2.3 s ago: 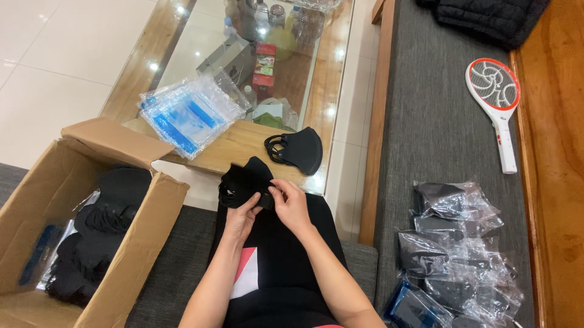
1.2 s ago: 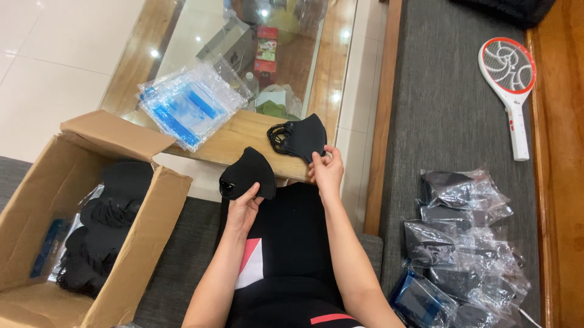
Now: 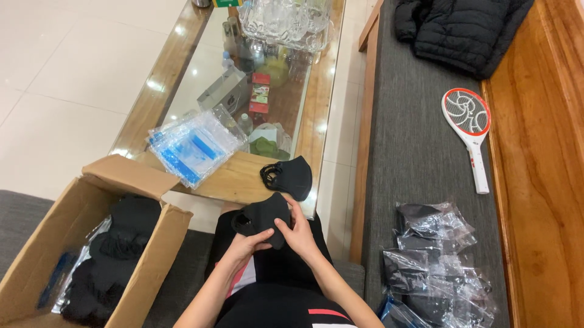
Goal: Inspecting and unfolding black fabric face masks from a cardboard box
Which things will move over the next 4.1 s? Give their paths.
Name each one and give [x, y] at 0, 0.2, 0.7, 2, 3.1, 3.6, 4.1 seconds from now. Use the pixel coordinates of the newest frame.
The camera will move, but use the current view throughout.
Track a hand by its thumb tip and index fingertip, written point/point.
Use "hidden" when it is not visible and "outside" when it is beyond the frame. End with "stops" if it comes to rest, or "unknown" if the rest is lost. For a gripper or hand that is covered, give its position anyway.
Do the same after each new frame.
stack of black face masks: [263, 219] [263, 216] [261, 214] [248, 206] [237, 201] [240, 202] [255, 202]
black face mask: hidden hidden hidden [265, 191] [290, 174] stops
left hand: [276, 230]/[264, 218] [273, 228]/[269, 215] [271, 226]/[266, 213] [266, 219]/[252, 207] [250, 211]/[239, 205] [251, 213]/[242, 201] [264, 211]/[257, 196]
right hand: [275, 220]/[282, 196] [280, 207]/[281, 187] [280, 200]/[280, 186] [274, 208]/[274, 202] [301, 185]/[308, 185] [301, 185]/[307, 175] [275, 199]/[277, 185]

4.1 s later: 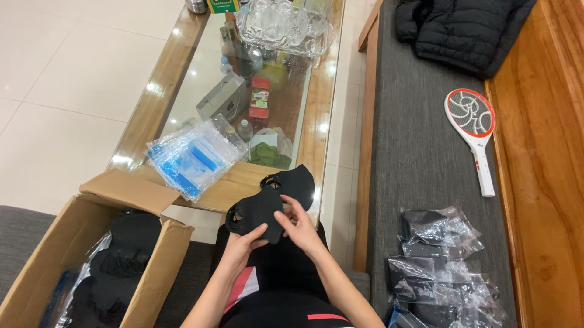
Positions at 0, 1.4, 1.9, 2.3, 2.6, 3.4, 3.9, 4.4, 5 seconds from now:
stack of black face masks: [256, 216] [246, 217] [248, 216] [233, 217] [234, 217] [247, 212] [256, 218] [253, 219] [258, 222]
black face mask: hidden [261, 202] [259, 205] [291, 184] stops
left hand: [266, 226]/[258, 209] [259, 224]/[251, 214] [269, 231]/[254, 218] [247, 227]/[239, 223] [247, 227]/[239, 223] [260, 224]/[248, 212] [266, 228]/[260, 215] [266, 227]/[258, 216] [269, 232]/[264, 219]
right hand: [277, 214]/[279, 197] [271, 223]/[271, 216] [274, 220]/[273, 214] [300, 200]/[301, 198] [306, 199]/[307, 196] [304, 199]/[310, 192] [272, 218]/[276, 198] [277, 219]/[276, 205] [279, 216]/[278, 199]

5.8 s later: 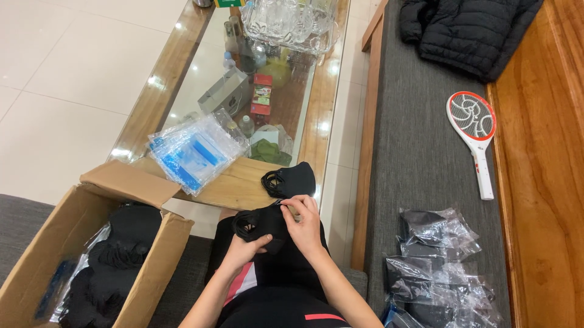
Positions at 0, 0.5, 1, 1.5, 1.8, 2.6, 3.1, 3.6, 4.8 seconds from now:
stack of black face masks: [261, 226] [257, 221] [248, 213] [241, 212] [241, 212] [246, 212] [260, 215] [261, 217] [246, 208]
black face mask: hidden hidden [260, 203] [288, 182] [293, 181] stops
left hand: [271, 236]/[268, 227] [267, 232]/[262, 221] [272, 229]/[260, 219] [256, 223]/[242, 215] [257, 224]/[243, 215] [263, 224]/[244, 213] [270, 227]/[261, 212] [270, 228]/[262, 214] [265, 215]/[253, 207]
right hand: [283, 207]/[280, 204] [277, 213]/[278, 206] [271, 220]/[270, 215] [302, 195]/[301, 192] [307, 193]/[307, 193] [306, 193]/[318, 186] [278, 211]/[281, 194] [278, 209]/[281, 191] [267, 219]/[266, 211]

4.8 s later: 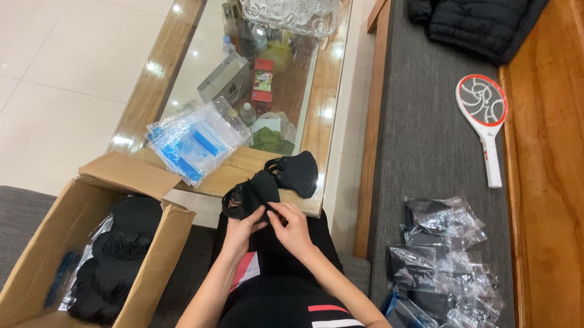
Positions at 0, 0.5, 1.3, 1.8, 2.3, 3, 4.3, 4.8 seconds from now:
stack of black face masks: [247, 199] [247, 207] [246, 204] [249, 204] [257, 205] [255, 206] [253, 209] [244, 204]
black face mask: [263, 188] [274, 185] [297, 171] [296, 171] [297, 171] [297, 171] [297, 171] hidden
black face mask: hidden hidden hidden hidden hidden hidden [273, 194] [298, 168]
left hand: [267, 206]/[254, 197] [261, 211]/[248, 203] [258, 214]/[246, 206] [260, 213]/[240, 204] [270, 216]/[250, 204] [268, 213]/[257, 205] [273, 219]/[259, 206] [259, 216]/[248, 212]
right hand: [269, 210]/[268, 202] [289, 195]/[292, 191] [307, 185]/[316, 179] [306, 185]/[312, 174] [285, 194]/[289, 181] [277, 211]/[281, 187] [280, 206]/[277, 200] [307, 181]/[309, 180]

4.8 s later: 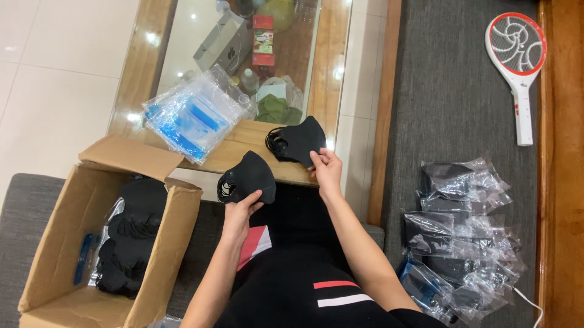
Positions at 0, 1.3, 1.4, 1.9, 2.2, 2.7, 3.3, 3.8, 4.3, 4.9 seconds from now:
stack of black face masks: [248, 179] [263, 181] [265, 181] [262, 183] [259, 183] [253, 180] [256, 181] [250, 181] stops
black face mask: hidden hidden hidden hidden hidden [266, 166] [263, 165] [285, 143] [299, 143] [299, 144]
left hand: [264, 192]/[254, 187] [272, 195]/[265, 180] [276, 194]/[270, 179] [274, 193]/[265, 178] [274, 191]/[266, 179] [271, 189]/[264, 182] [277, 189]/[265, 180] [263, 189]/[252, 182] stops
right hand: [313, 152]/[316, 151] [286, 170]/[287, 158] [282, 177]/[282, 160] [287, 179]/[285, 160] [288, 180]/[285, 167] [276, 191]/[276, 182] [282, 180]/[280, 177] [299, 159]/[304, 156] [314, 154]/[318, 153] [314, 155]/[325, 148]

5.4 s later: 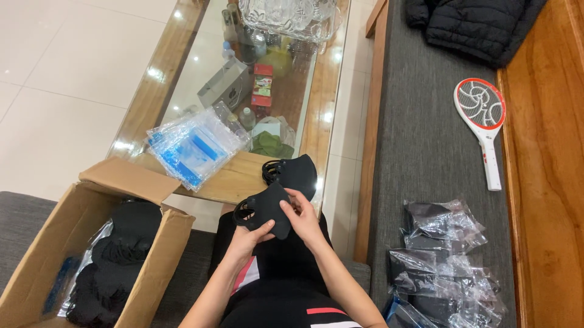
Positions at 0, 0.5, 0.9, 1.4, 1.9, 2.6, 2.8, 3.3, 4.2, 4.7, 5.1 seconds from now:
stack of black face masks: [264, 210] [254, 207] [254, 210] [249, 207] [250, 207] [242, 206] [243, 207] [246, 207] [258, 208] [252, 207] [248, 206]
black face mask: hidden hidden hidden [262, 196] [265, 195] [289, 172] [292, 174] stops
left hand: [277, 220]/[263, 207] [267, 214]/[258, 208] [269, 217]/[261, 211] [265, 212]/[257, 208] [269, 218]/[258, 208] [258, 216]/[243, 208] [257, 217]/[241, 207] [260, 218]/[246, 207] [269, 218]/[264, 207] stops
right hand: [282, 202]/[283, 190] [276, 214]/[279, 190] [276, 212]/[278, 210] [270, 216]/[267, 211] [277, 209]/[273, 205] [303, 184]/[306, 178] [307, 184]/[312, 177] [307, 185]/[317, 175] [278, 207]/[276, 192] [277, 210]/[276, 198] [271, 216]/[272, 209]

